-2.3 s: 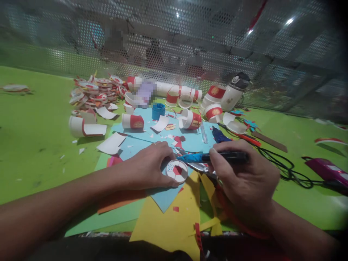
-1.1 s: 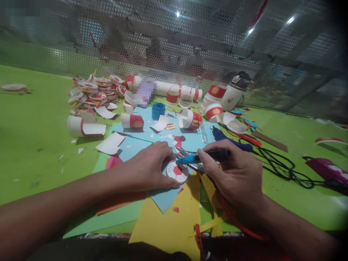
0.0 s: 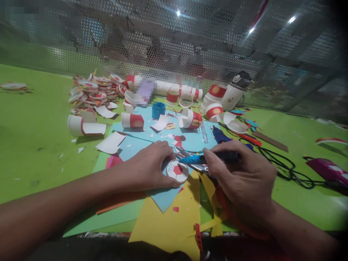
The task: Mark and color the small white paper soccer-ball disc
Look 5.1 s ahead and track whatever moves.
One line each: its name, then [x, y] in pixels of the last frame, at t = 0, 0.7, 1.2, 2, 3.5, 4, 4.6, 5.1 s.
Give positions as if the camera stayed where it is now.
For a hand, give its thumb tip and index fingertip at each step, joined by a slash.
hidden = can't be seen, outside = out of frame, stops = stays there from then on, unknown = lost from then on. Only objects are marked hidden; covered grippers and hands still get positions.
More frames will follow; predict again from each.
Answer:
black marker pen with blue paint-covered tip: [208, 159] [205, 157] [202, 161] [207, 159] [208, 157] [205, 157] [201, 92] [162, 98]
left hand: [180, 182]/[173, 165] [179, 182]/[172, 165] [179, 182]/[172, 166] [180, 183]/[173, 165] [180, 181]/[170, 166] [180, 181]/[173, 166] [177, 187]/[172, 166] [179, 190]/[171, 166]
right hand: [202, 152]/[210, 158] [201, 151]/[206, 158] [197, 158]/[203, 162] [200, 155]/[207, 159] [201, 155]/[208, 158] [201, 153]/[207, 158] [199, 85]/[203, 91] [154, 95]/[157, 95]

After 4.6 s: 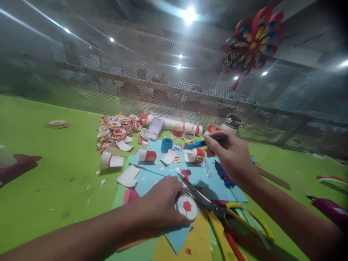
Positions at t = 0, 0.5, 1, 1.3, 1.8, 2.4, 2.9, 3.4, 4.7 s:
black marker pen with blue paint-covered tip: [204, 143] [171, 136] [172, 137] [174, 132] [175, 133] [182, 131] [224, 167] [219, 183] [208, 192]
right hand: [203, 138]/[205, 141] [166, 134]/[167, 133] [166, 135]/[167, 135] [172, 129]/[171, 130] [173, 127]/[172, 128] [180, 123]/[180, 127] [232, 152]/[234, 163] [220, 171]/[223, 180] [207, 186]/[211, 192]

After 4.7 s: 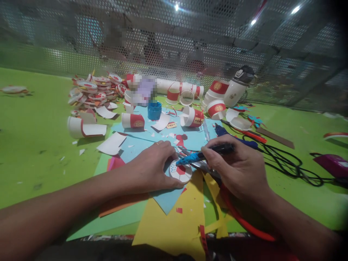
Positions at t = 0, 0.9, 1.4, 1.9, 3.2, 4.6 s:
black marker pen with blue paint-covered tip: [204, 154] [215, 153] [207, 155] [206, 155] [209, 156] [215, 156]
right hand: [203, 148]/[207, 154] [216, 143]/[218, 149] [206, 148]/[210, 154] [204, 150]/[208, 155] [206, 148]/[212, 156] [215, 146]/[219, 154]

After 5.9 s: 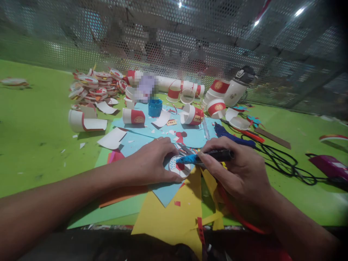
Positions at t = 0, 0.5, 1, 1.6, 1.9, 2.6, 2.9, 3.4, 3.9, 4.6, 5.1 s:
black marker pen with blue paint-covered tip: [203, 157] [216, 150] [210, 152] [206, 153] [206, 153] [219, 152] [213, 151] [210, 153] [206, 154] [205, 157] [213, 155]
right hand: [202, 155]/[203, 157] [214, 147]/[217, 150] [209, 143]/[214, 151] [203, 149]/[208, 154] [202, 147]/[208, 154] [219, 140]/[223, 152] [213, 141]/[216, 149] [208, 147]/[212, 152] [203, 148]/[208, 154] [202, 154]/[206, 158] [209, 149]/[213, 154]

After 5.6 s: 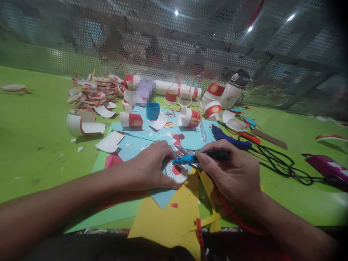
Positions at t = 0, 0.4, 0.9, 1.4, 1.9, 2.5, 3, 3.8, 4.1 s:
black marker pen with blue paint-covered tip: [201, 157] [201, 158] [198, 166] [211, 158] [201, 158] [199, 161] [204, 158] [200, 163] [200, 166]
right hand: [197, 153]/[201, 157] [197, 154]/[201, 156] [194, 169]/[196, 168] [208, 151]/[212, 155] [197, 154]/[201, 155] [196, 161]/[197, 161] [203, 153]/[207, 157] [195, 166]/[198, 165] [195, 168]/[195, 168]

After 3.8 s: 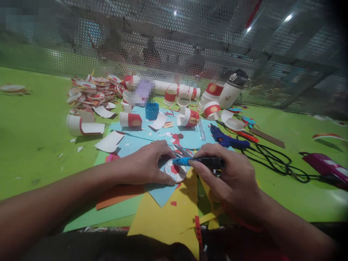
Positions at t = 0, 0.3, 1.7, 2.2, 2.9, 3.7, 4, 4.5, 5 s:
black marker pen with blue paint-covered tip: [198, 162] [198, 164] [200, 91] [160, 95] [157, 95] [212, 80] [210, 136] [200, 152] [196, 153]
right hand: [193, 164]/[196, 163] [193, 167]/[193, 167] [200, 79]/[201, 92] [155, 88]/[159, 90] [151, 89]/[154, 93] [216, 62]/[219, 80] [213, 120]/[220, 132] [200, 143]/[202, 150] [195, 147]/[196, 152]

